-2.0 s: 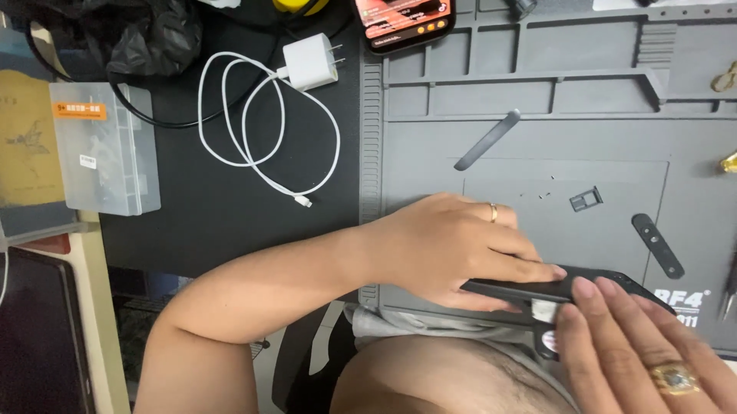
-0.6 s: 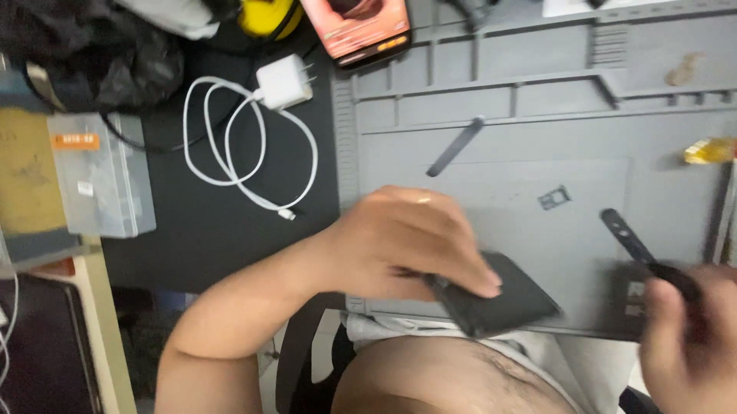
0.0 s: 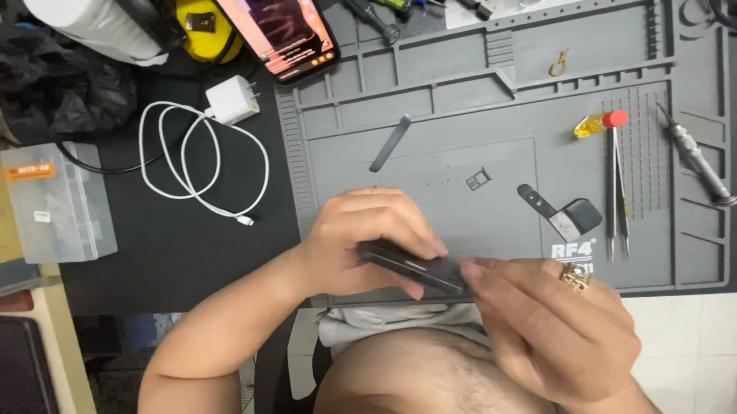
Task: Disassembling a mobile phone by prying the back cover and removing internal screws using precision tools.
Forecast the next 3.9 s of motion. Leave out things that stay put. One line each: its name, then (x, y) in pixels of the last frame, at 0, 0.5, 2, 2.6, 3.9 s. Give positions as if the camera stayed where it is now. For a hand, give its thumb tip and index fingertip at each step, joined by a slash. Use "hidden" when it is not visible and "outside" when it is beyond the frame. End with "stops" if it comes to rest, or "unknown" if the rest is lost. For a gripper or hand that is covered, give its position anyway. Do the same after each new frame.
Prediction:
black smartphone: (415, 268) (446, 270) (472, 267) (481, 273) (453, 256)
left hand: (427, 297)/(431, 256) (445, 274)/(435, 218) (440, 253)/(422, 248) (437, 249)/(443, 256) (414, 257)/(444, 244)
right hand: (495, 279)/(475, 276) (530, 289)/(498, 274) (551, 318)/(541, 291) (559, 316)/(541, 298) (519, 277)/(496, 313)

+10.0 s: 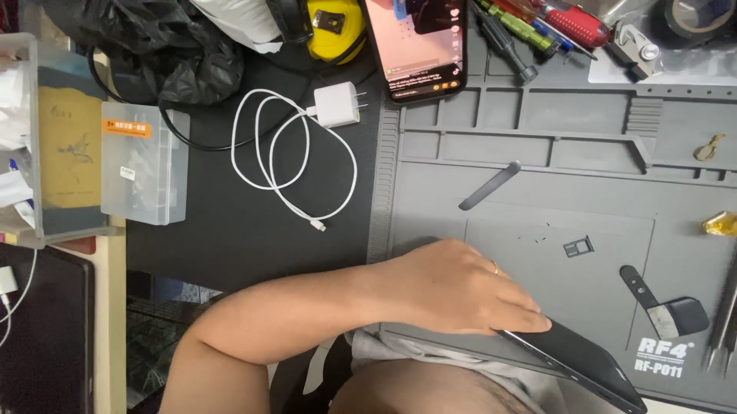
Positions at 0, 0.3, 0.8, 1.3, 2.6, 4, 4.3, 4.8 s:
black smartphone: (570, 356) (565, 354) (554, 344) (546, 343) (546, 342) (500, 328) (525, 338) (545, 350)
left hand: (501, 311)/(536, 323) (498, 311)/(535, 320) (497, 317)/(525, 313) (498, 320)/(529, 310) (492, 319)/(525, 319) (506, 326)/(515, 327) (501, 318)/(526, 326) (488, 319)/(529, 322)

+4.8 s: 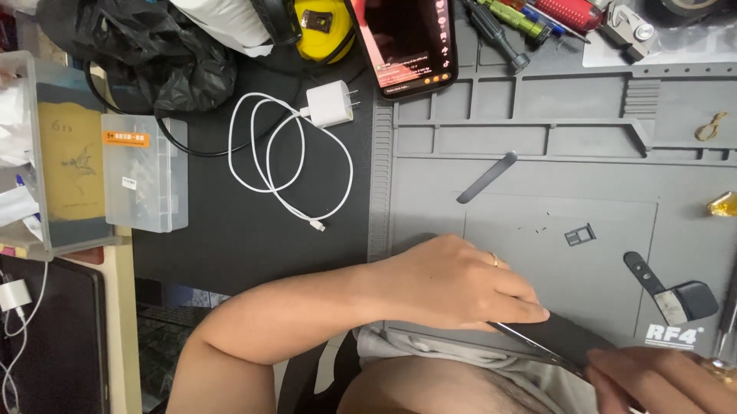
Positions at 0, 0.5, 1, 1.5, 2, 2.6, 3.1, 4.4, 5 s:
black smartphone: (553, 342) (553, 342) (552, 342) (551, 341) (551, 341) (550, 341) (550, 341) (551, 341) (543, 329)
left hand: (493, 312)/(535, 313) (493, 308)/(536, 313) (499, 301)/(535, 313) (493, 309)/(535, 313) (492, 307)/(537, 314) (494, 309)/(536, 314) (493, 314)/(535, 315) (494, 311)/(537, 315) (522, 331)/(541, 313)
right hand: (601, 355)/(590, 356) (607, 350)/(598, 349) (607, 348)/(594, 346) (604, 350)/(595, 344) (606, 346)/(593, 341) (607, 344)/(593, 341) (610, 345)/(591, 342) (610, 346)/(592, 342) (634, 376)/(620, 358)

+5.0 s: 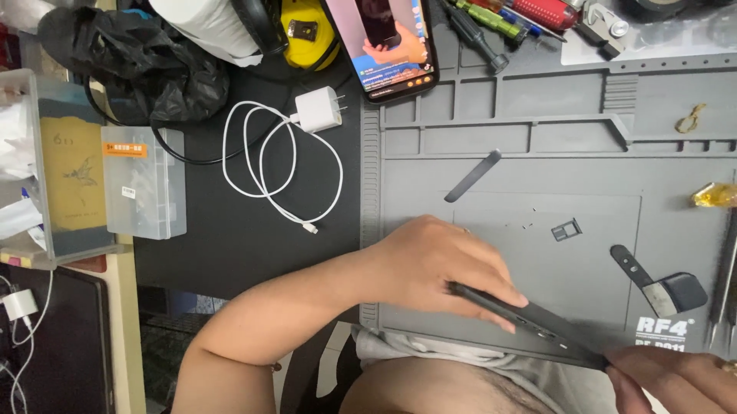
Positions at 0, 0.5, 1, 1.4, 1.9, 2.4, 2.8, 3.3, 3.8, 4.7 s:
black smartphone: (527, 323) (525, 320) (529, 350) (528, 350) (533, 332) (531, 334) (539, 344) (536, 347) (531, 330) (517, 294)
left hand: (503, 324)/(520, 306) (513, 338)/(523, 310) (516, 378)/(514, 345) (489, 338)/(513, 350) (485, 306)/(512, 334) (496, 326)/(514, 328) (486, 299)/(510, 332) (502, 320)/(507, 333) (508, 345)/(505, 303) (529, 334)/(505, 233)
right hand: (621, 369)/(606, 351) (616, 355)/(607, 348) outside/(545, 368) (513, 383)/(517, 366) (507, 384)/(507, 379) outside/(521, 357) (665, 410)/(644, 361) (620, 367)/(604, 356) (627, 356)/(603, 354) (597, 373)/(577, 331)

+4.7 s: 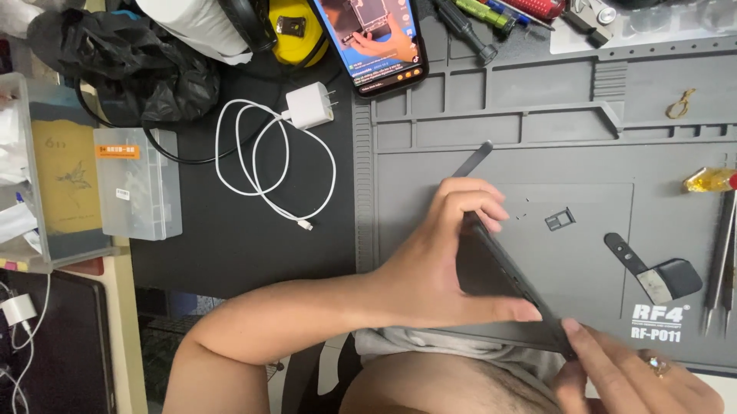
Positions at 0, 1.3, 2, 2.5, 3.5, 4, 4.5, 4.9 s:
black smartphone: (515, 279) (504, 269) (503, 263) (513, 242) (558, 251) (495, 220) (513, 248) (501, 256)
silver precision screwdriver: hidden hidden hidden hidden hidden outside outside (655, 288)
left hand: (526, 317)/(500, 217) (515, 294)/(488, 196) (515, 290)/(490, 179) (529, 290)/(532, 163) (548, 213)/(610, 247) (456, 206)/(521, 213) (470, 212)/(552, 248) (449, 228)/(544, 255)
right hand: (597, 358)/(576, 316) (600, 341)/(571, 306) (600, 346)/(575, 293) (534, 349)/(535, 298) (566, 317)/(556, 306) (623, 320)/(627, 278) unknown

